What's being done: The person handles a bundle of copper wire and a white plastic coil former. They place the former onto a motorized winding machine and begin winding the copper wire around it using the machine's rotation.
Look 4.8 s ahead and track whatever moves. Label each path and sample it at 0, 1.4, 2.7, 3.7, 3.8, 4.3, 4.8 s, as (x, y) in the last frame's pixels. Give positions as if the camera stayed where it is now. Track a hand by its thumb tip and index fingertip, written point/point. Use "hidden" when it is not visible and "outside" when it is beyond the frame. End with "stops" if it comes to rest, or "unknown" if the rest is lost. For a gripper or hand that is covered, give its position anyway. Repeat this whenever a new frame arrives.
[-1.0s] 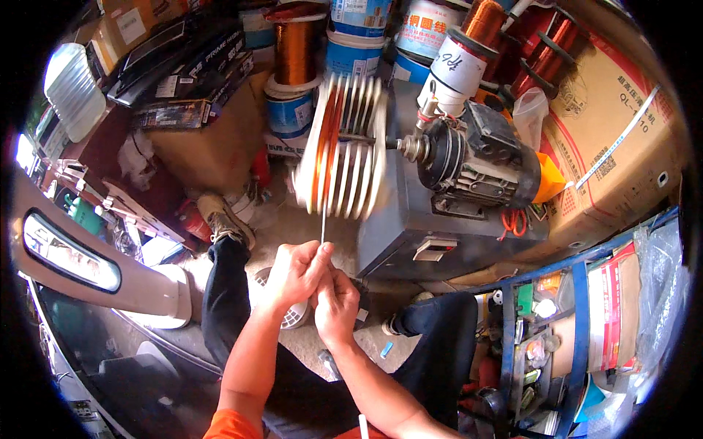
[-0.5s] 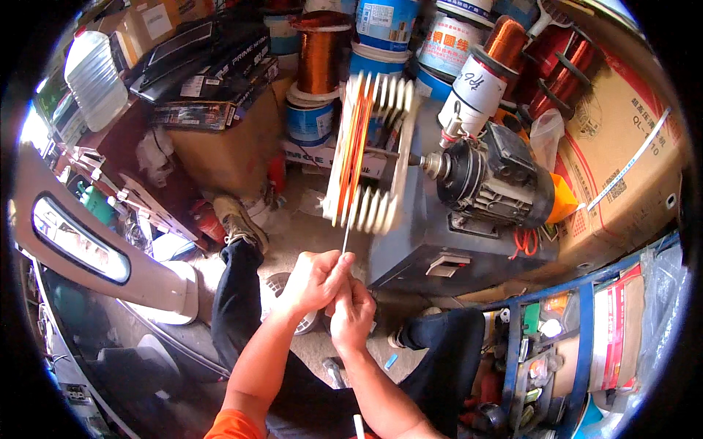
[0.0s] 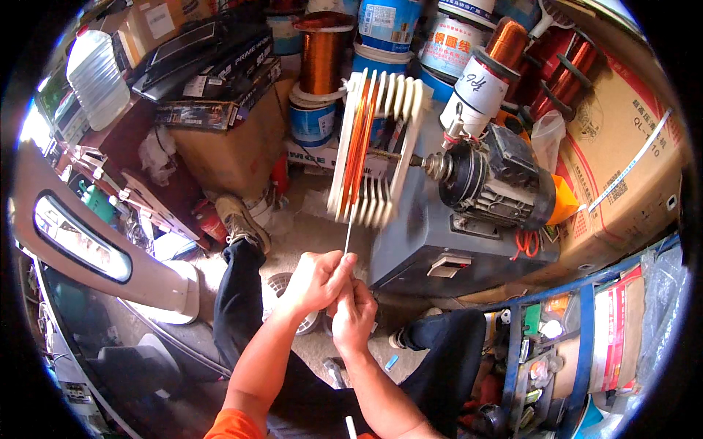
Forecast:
thin white wire guide tube: (348, 237) (346, 231) (358, 219) hidden hidden (351, 254) (355, 235)
copper winding wire: (359, 148) (357, 157) (360, 163) (358, 158) stops
left hand: (354, 258)/(341, 276) (352, 255)/(341, 274) (357, 235)/(364, 252) (351, 224)/(362, 239) stops
right hand: (346, 277)/(337, 296) (340, 280)/(334, 272) (329, 318)/(328, 318) (363, 298)/(359, 299) (363, 271)/(356, 269) (351, 271)/(350, 260) (356, 262)/(359, 237)

